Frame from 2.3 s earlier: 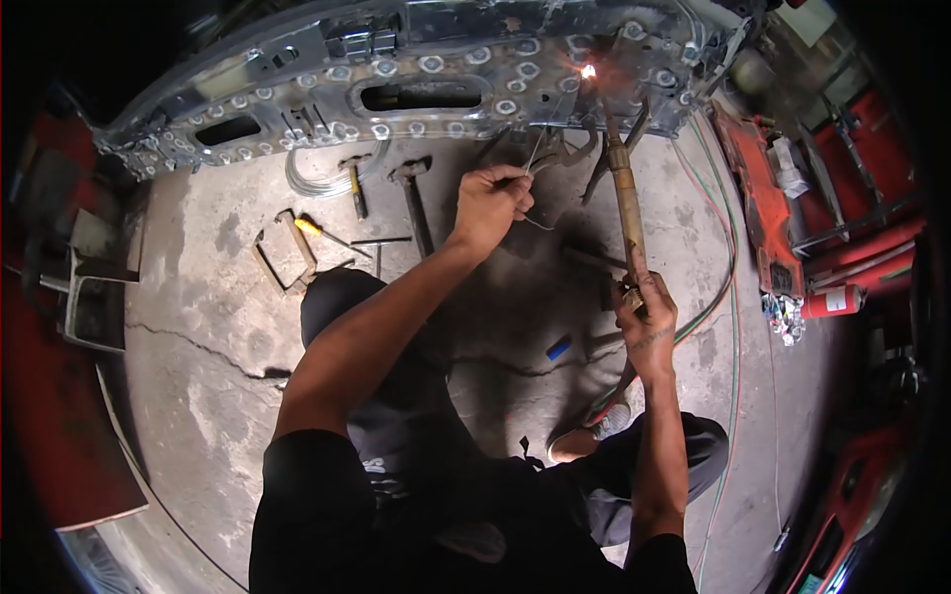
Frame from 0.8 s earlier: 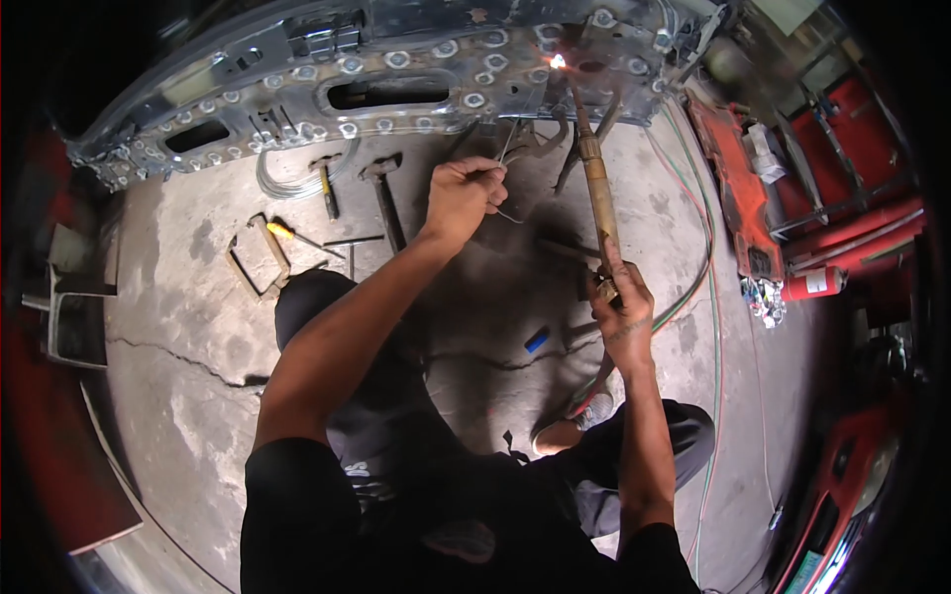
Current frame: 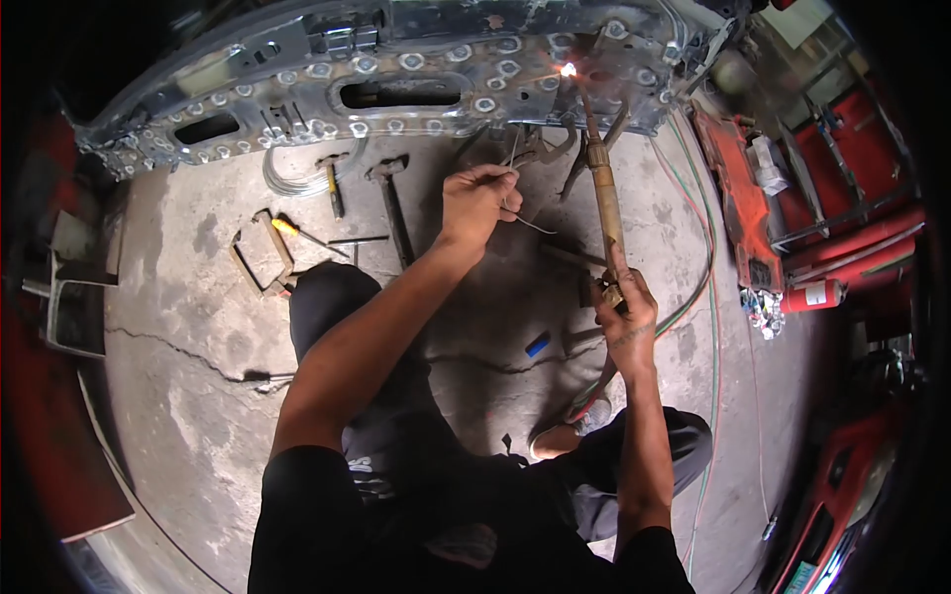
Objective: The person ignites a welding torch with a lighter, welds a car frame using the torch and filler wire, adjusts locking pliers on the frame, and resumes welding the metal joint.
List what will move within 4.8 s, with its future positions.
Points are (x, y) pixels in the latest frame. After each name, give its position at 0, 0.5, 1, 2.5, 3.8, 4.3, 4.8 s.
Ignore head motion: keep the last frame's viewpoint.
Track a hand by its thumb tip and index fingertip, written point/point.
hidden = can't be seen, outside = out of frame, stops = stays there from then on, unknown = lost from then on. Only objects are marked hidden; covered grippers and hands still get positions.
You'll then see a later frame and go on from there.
thin bent filler wire: (510, 166) (519, 174) (519, 173) (535, 182) stops
left hand: (514, 176)/(520, 178) (520, 185)/(526, 187) (520, 180)/(525, 183) (533, 188)/(539, 195) stops
right hand: (599, 295)/(612, 247) (601, 300)/(613, 247) (600, 299)/(611, 246) (622, 298)/(630, 240) (618, 303)/(627, 241) (617, 297)/(627, 243) (622, 304)/(620, 245)

